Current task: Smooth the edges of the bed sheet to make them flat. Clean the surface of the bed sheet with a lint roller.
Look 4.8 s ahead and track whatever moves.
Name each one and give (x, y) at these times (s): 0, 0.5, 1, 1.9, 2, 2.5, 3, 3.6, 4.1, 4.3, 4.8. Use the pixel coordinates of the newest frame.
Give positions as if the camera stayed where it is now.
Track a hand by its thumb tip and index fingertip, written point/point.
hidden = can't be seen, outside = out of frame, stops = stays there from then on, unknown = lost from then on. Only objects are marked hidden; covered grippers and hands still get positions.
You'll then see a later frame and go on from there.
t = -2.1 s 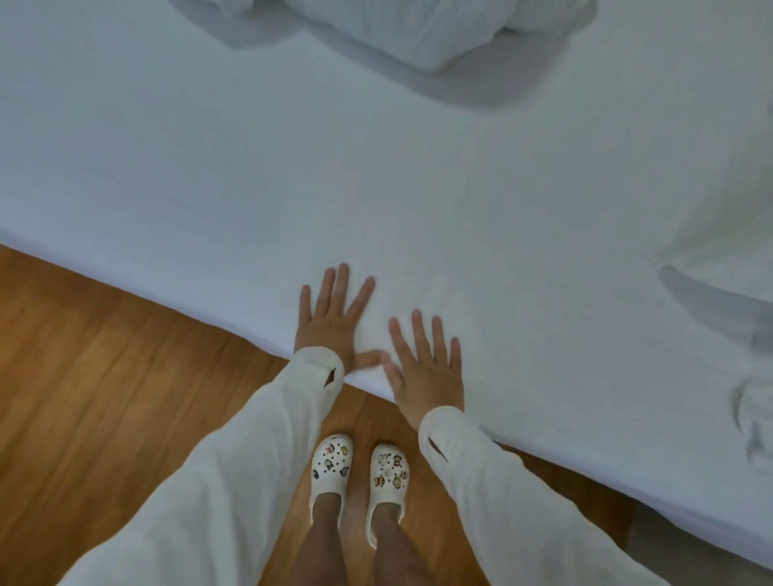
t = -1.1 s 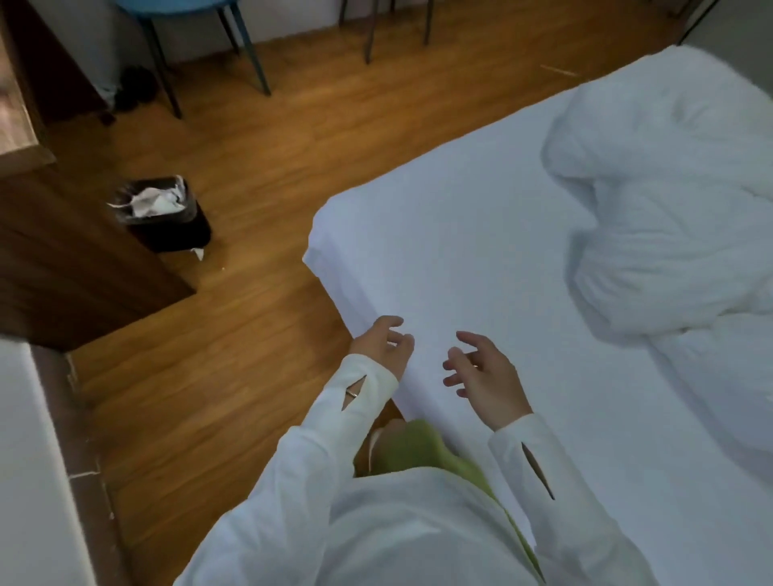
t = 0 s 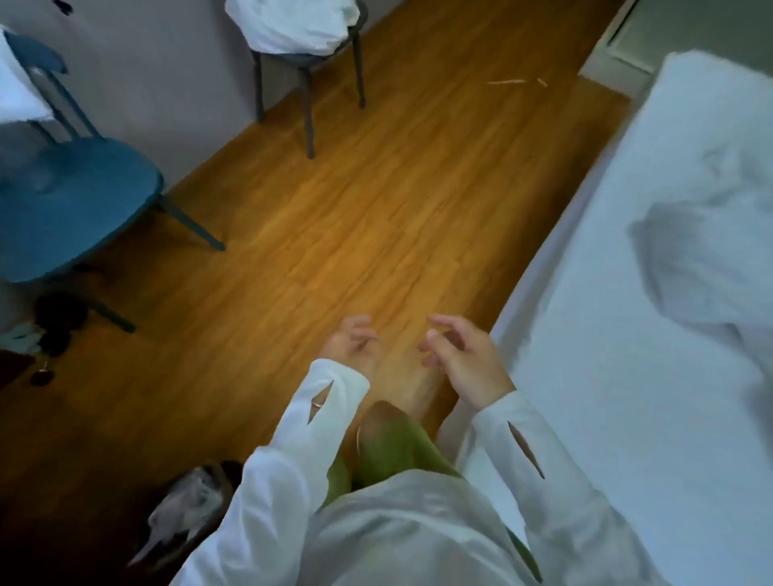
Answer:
left hand: (361, 335)/(371, 327) (489, 96)/(496, 93) outside outside outside outside outside outside outside outside outside
right hand: (430, 330)/(425, 317) (524, 99)/(524, 98) outside outside outside outside outside outside outside outside outside

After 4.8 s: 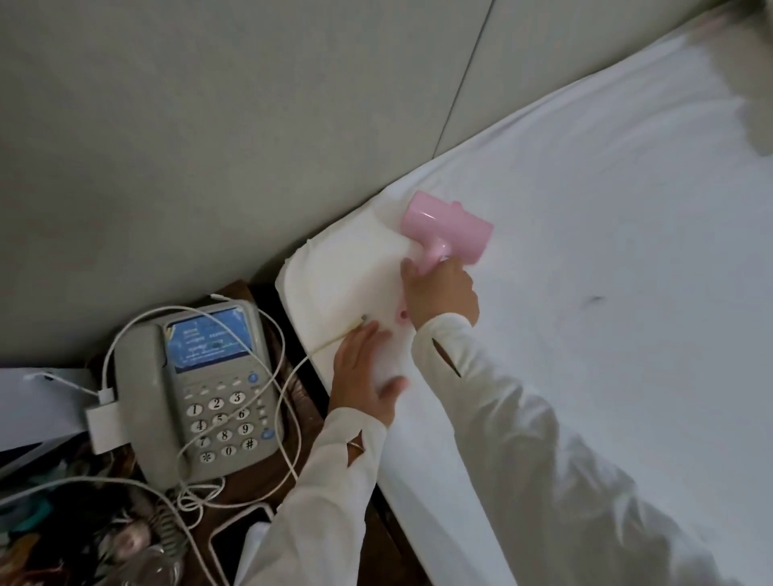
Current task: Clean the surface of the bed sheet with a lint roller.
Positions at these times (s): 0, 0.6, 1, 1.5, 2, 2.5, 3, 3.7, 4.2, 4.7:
pink lint roller: (443, 236) (555, 320) (625, 429) (588, 396) (571, 321) (558, 263) (579, 354) (636, 453) (521, 343) (474, 272)
left hand: (403, 384)/(384, 336) (407, 381)/(392, 342) (500, 328)/(495, 283) (488, 308)/(467, 270) (485, 305)/(468, 266) (482, 308)/(466, 268) (492, 308)/(475, 264) (473, 372)/(463, 326) (430, 316)/(413, 273) (424, 317)/(401, 278)
right hand: (412, 256)/(444, 268) (553, 374)/(555, 382) (633, 460)/(635, 482) (592, 428)/(594, 442) (574, 348)/(581, 369) (561, 284)/(571, 303) (580, 381)/(590, 401) (651, 484)/(652, 502) (534, 359)/(543, 390) (483, 287)/(500, 314)

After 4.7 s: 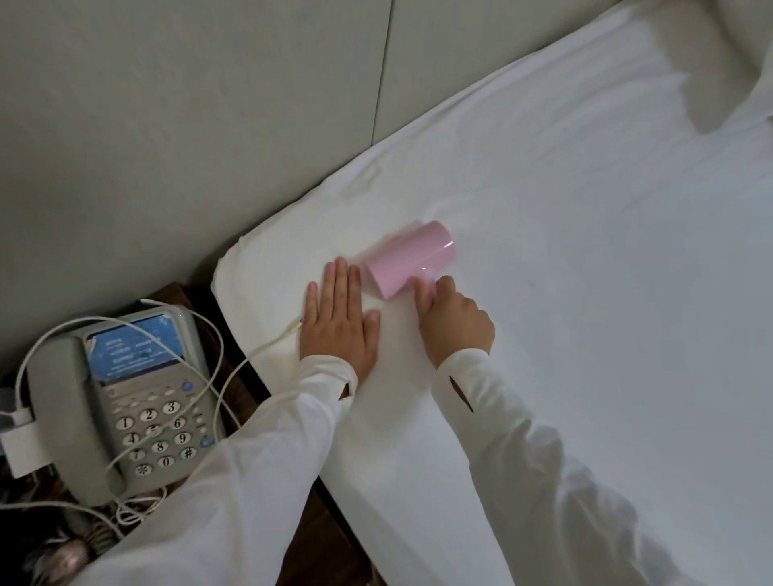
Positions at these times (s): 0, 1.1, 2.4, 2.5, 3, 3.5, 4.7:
pink lint roller: (413, 263) (571, 343) (585, 384) (555, 384) (466, 260) (523, 413) (598, 375)
left hand: (365, 312)/(342, 272) (468, 292)/(463, 246) (441, 313)/(423, 276) (438, 320)/(421, 281) (424, 310)/(404, 268) (421, 342)/(409, 297) (470, 347)/(470, 304)
right hand: (421, 279)/(441, 305) (573, 357)/(563, 382) (583, 403)/(598, 445) (560, 401)/(582, 444) (470, 269)/(470, 302) (527, 431)/(538, 472) (602, 389)/(602, 437)

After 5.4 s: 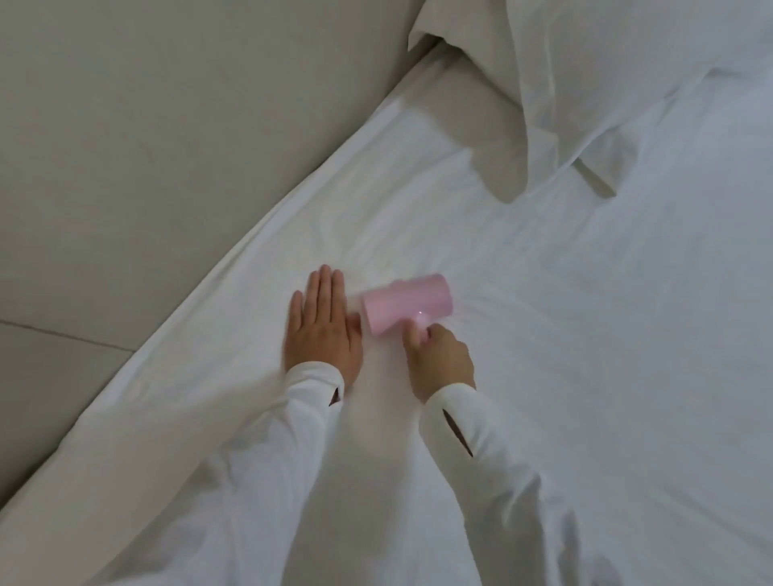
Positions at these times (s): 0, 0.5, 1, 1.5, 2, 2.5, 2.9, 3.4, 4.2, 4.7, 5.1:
pink lint roller: (409, 309) (418, 330) (565, 384) (535, 254) (560, 310) (536, 234) (585, 384) (609, 424) (619, 460) outside outside
left hand: (348, 315)/(329, 277) (350, 314)/(330, 277) (458, 325)/(453, 285) (486, 285)/(477, 247) (494, 290)/(480, 249) (491, 317)/(474, 277) (491, 336)/(487, 294) (480, 400)/(477, 359) (492, 502)/(506, 457) outside outside
right hand: (413, 317)/(416, 346) (420, 342)/(426, 369) (570, 398)/(587, 446) (548, 258)/(533, 281) (565, 322)/(558, 353) (551, 239)/(536, 258) (593, 398)/(583, 427) (615, 439)/(611, 478) (625, 469)/(615, 493) outside outside

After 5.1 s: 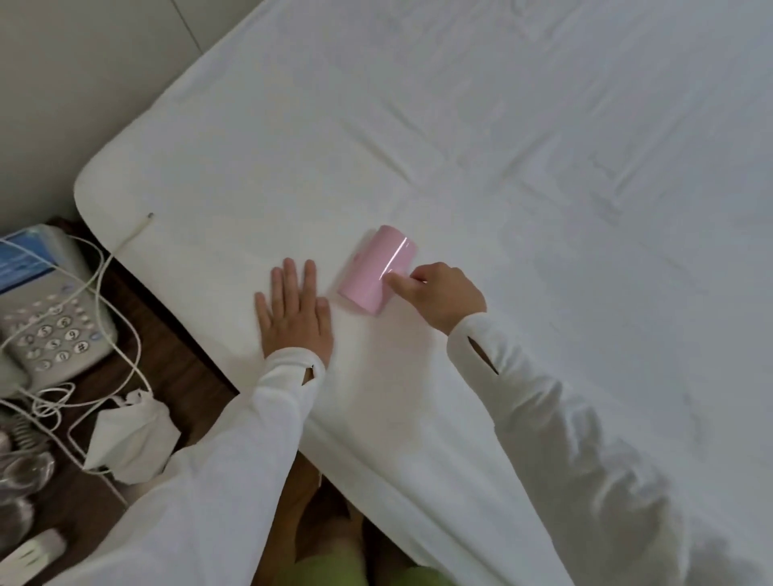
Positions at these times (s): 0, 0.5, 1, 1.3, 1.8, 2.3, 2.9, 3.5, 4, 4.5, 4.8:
pink lint roller: (382, 272) (486, 340) (428, 307) (439, 316) (445, 323) (508, 373) (490, 363) (652, 409) (624, 302) (621, 343) (645, 248)
left hand: (315, 299)/(301, 262) (373, 320)/(367, 282) (383, 348)/(352, 312) (368, 346)/(344, 314) (383, 363)/(350, 332) (384, 363)/(352, 331) (393, 379)/(373, 342) (531, 344)/(541, 302) (564, 275)/(550, 229) (566, 280)/(553, 233) (560, 282)/(550, 235)
right hand: (392, 275)/(428, 298) (498, 345)/(526, 370) (441, 313)/(466, 333) (450, 322)/(478, 343) (454, 324)/(478, 349) (522, 383)/(555, 409) (498, 373)/(525, 404) (653, 425)/(633, 464) (631, 310)/(618, 330) (622, 354)/(605, 381) (648, 257)/(628, 274)

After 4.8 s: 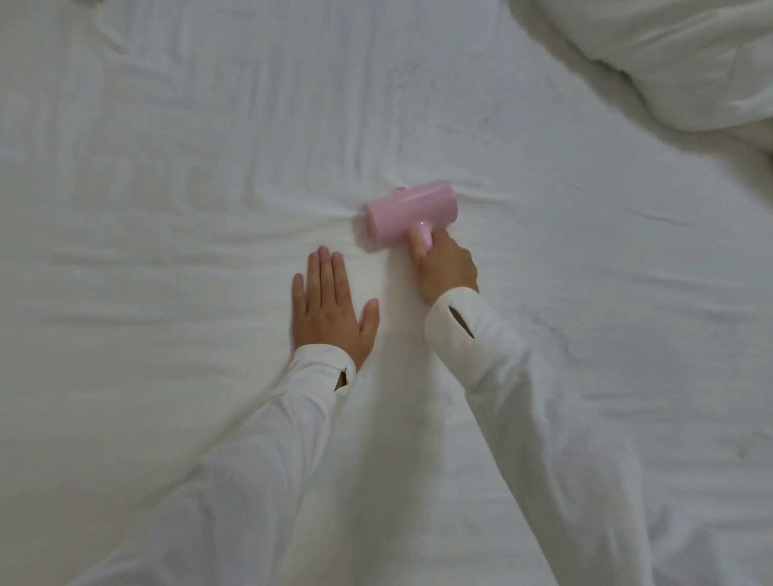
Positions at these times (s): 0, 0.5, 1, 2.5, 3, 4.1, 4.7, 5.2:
pink lint roller: (414, 219) (432, 290) (352, 189) (349, 122) (405, 231) (397, 189) (435, 194) (426, 174)
left hand: (368, 303)/(330, 261) (316, 262)/(298, 228) (304, 245)/(282, 204) (307, 247)/(283, 205) (335, 180)/(323, 138) (336, 184)/(322, 147) (362, 135)/(353, 93) (361, 143)/(351, 99)
right hand: (418, 231)/(422, 246) (437, 311)/(445, 347) (351, 198)/(364, 220) (355, 127)/(363, 165) (413, 240)/(411, 280) (400, 198)/(403, 235) (436, 197)/(431, 244) (420, 174)/(422, 220)

